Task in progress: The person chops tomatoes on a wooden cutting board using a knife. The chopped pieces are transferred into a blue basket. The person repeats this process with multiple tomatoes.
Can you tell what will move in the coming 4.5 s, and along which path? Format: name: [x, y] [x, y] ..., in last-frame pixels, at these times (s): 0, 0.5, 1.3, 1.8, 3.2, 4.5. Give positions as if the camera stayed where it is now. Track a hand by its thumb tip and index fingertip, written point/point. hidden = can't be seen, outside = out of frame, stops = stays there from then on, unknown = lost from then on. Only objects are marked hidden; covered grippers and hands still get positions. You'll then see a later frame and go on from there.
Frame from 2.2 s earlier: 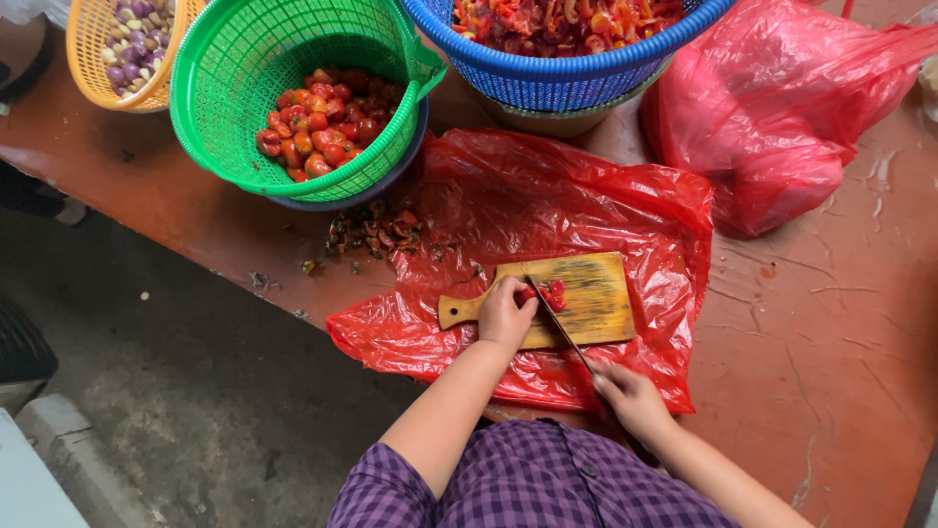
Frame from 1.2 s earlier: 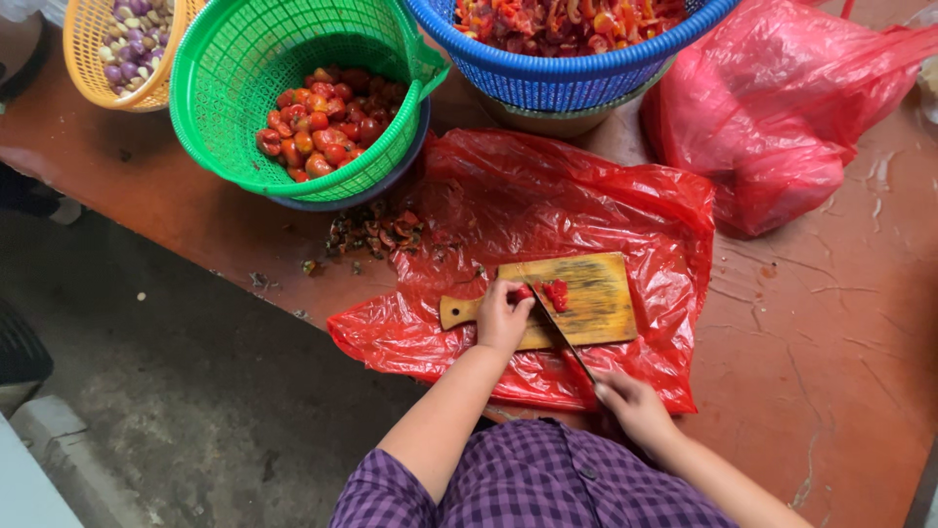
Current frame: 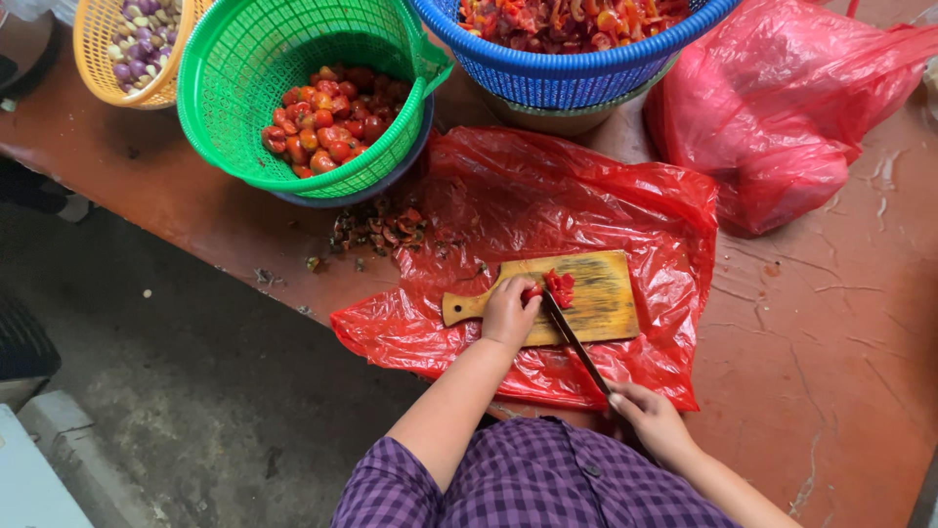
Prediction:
long kitchen knife: [592, 370] [582, 347] [593, 366] [592, 375] [603, 375] [621, 361]
partly sliced red tomato: [533, 292] [533, 294] [530, 293] [526, 294] [542, 296] [559, 295]
right hand: [613, 395]/[600, 379] [595, 361]/[583, 348] [606, 381]/[593, 365] [612, 395]/[598, 380] [623, 399]/[609, 385] [639, 390]/[627, 375]

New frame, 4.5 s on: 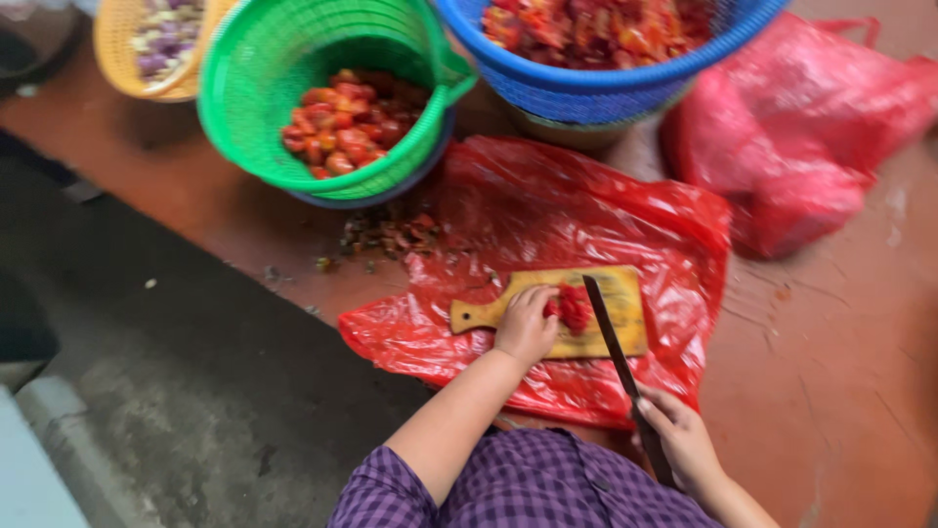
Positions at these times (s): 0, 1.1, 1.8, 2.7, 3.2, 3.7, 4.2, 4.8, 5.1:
long kitchen knife: [626, 375] [595, 301] [583, 337] [604, 399] [573, 350] [596, 393] [573, 350] [598, 391] [577, 363]
small round red tomato: hidden hidden [402, 93] [541, 316] [538, 316] stops
left hand: [552, 311]/[551, 286] [390, 142]/[392, 125] [398, 117]/[399, 77] [548, 324]/[539, 303] [549, 321]/[538, 307] [546, 321]/[538, 304] stops
right hand: [643, 406]/[631, 390] [581, 300]/[574, 295] [596, 336]/[586, 330] [615, 422]/[605, 401] [580, 365]/[574, 348] [613, 424]/[604, 404] [580, 364]/[573, 349] [617, 423]/[605, 403] [585, 375]/[576, 360]

